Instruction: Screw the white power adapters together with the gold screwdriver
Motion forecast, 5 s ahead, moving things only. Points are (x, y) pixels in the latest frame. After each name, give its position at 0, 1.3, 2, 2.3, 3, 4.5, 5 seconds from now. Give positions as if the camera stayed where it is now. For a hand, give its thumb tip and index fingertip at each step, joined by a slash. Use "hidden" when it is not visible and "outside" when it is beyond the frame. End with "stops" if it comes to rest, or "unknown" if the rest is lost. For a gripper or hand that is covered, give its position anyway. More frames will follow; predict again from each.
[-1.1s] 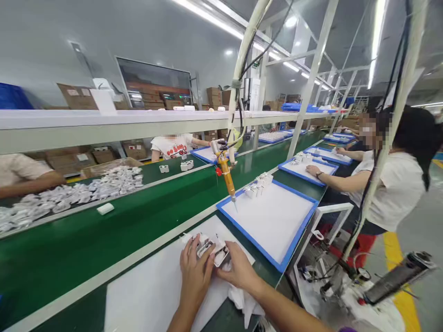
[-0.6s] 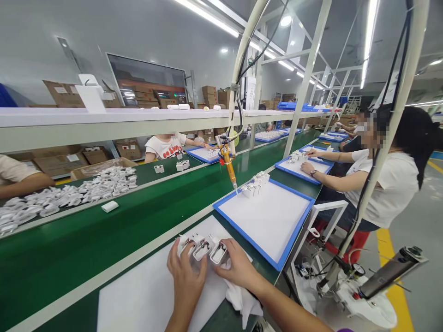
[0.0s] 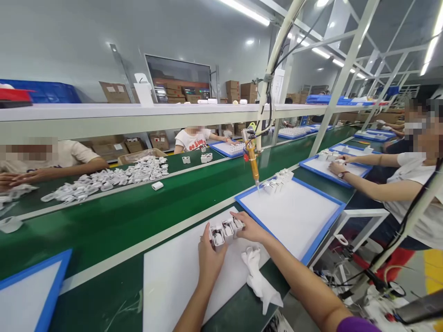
bunch of white power adapters: (226, 231) (213, 239) (221, 236) (280, 223) (291, 178) (293, 196) hidden
left hand: (223, 242)/(207, 224) (216, 245)/(197, 222) (194, 228)/(212, 224) (203, 229)/(216, 230) (205, 232)/(211, 234) (250, 247)/(250, 237) (229, 264)/(232, 254)
right hand: (238, 237)/(229, 214) (223, 246)/(230, 211) (224, 252)/(221, 219) (281, 236)/(275, 205) (291, 181)/(293, 175) unknown

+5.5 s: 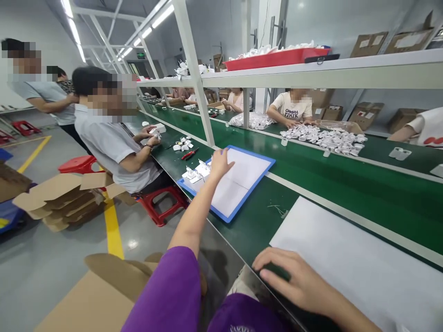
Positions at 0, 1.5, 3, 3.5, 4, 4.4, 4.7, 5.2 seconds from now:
white power adapter: hidden (332, 232) (310, 230) (335, 239) (350, 245) (346, 244) (372, 257) (375, 258)
left hand: (237, 164)/(229, 150) (326, 260)/(342, 215) (298, 231)/(305, 223) (327, 252)/(325, 230) (342, 259)/(339, 233) (339, 258)/(338, 235) (360, 273)/(349, 248) (368, 273)/(351, 246)

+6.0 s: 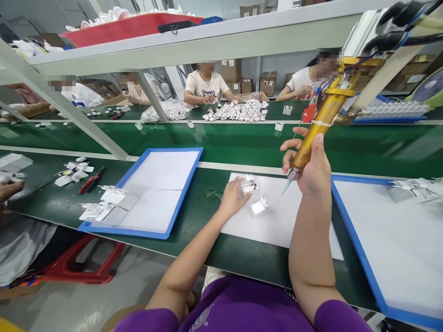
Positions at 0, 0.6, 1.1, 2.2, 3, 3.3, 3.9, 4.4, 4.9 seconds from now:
gold screwdriver: (320, 125) (318, 126) (319, 125) (311, 127) (310, 126) (310, 127) (311, 148) hidden hidden
white power adapter: (259, 207) (259, 203) (261, 206) (262, 206) (278, 204) (276, 204) (258, 203) stops
bunch of white power adapters: hidden hidden hidden hidden hidden hidden (87, 208) (100, 219) (112, 209)
left hand: (249, 194)/(245, 182) (257, 203)/(259, 195) (264, 214)/(262, 201) (267, 214)/(263, 200) (286, 214)/(271, 204) (282, 212)/(270, 202) (261, 213)/(253, 194) (133, 205)/(100, 191) (130, 205)/(112, 186)
right hand: (325, 132)/(296, 133) (326, 131)/(294, 133) (329, 128)/(287, 134) (318, 133)/(283, 137) (314, 139)/(284, 153) (318, 135)/(278, 137) (327, 137)/(287, 137) unknown

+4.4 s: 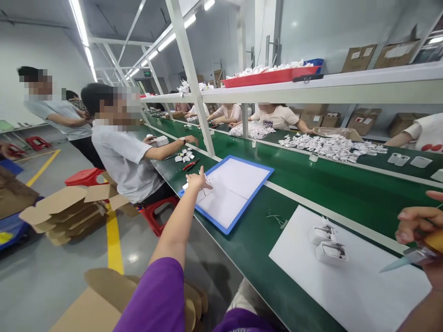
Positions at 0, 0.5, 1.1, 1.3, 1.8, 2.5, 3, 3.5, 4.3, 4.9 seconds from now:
bunch of white power adapters: (200, 188) (206, 185) (282, 202) (284, 206) (281, 204) (285, 199) stops
white power adapter: hidden hidden hidden hidden hidden (299, 247) (302, 244) (296, 234) stops
left hand: (213, 188)/(200, 169) (211, 187)/(206, 169) (285, 214)/(282, 181) (289, 216)/(286, 183) (272, 207)/(277, 192) (296, 261)/(313, 246) (304, 242)/(304, 231) (301, 240)/(294, 225) outside unknown

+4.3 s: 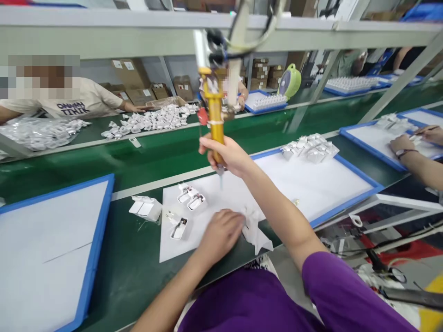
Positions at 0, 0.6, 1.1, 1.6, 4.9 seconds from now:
gold screwdriver: (216, 125) (288, 171) (291, 157) (286, 156) (202, 124)
white cloth: (255, 232) (255, 232) (262, 245) (248, 215) hidden
right hand: (199, 141)/(205, 146) (276, 189)/(270, 195) (280, 179)/(277, 178) (274, 178)/(272, 176) (175, 144)/(178, 140)

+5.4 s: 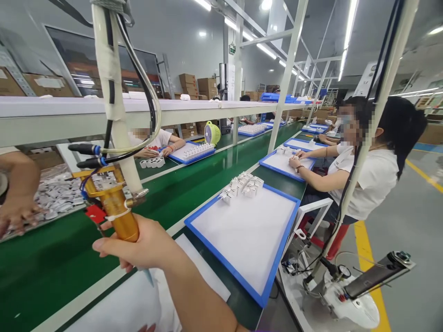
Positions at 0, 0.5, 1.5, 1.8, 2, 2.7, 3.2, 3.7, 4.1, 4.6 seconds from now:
gold screwdriver: (121, 217) (118, 220) (121, 219) (121, 219) (121, 219) (121, 220) (121, 220) (120, 221) (134, 215) (165, 205)
white cloth: hidden hidden (181, 321) (181, 321) (180, 321) (174, 295) (173, 293) (173, 293) (175, 287) (158, 291)
right hand: (84, 255)/(101, 235) (81, 258)/(98, 238) (83, 261)/(100, 239) (80, 263)/(101, 238) (77, 264)/(100, 238) (76, 263)/(99, 239) (79, 264)/(99, 239) (78, 264)/(101, 238) (103, 255)/(111, 240) (142, 231)/(150, 221)

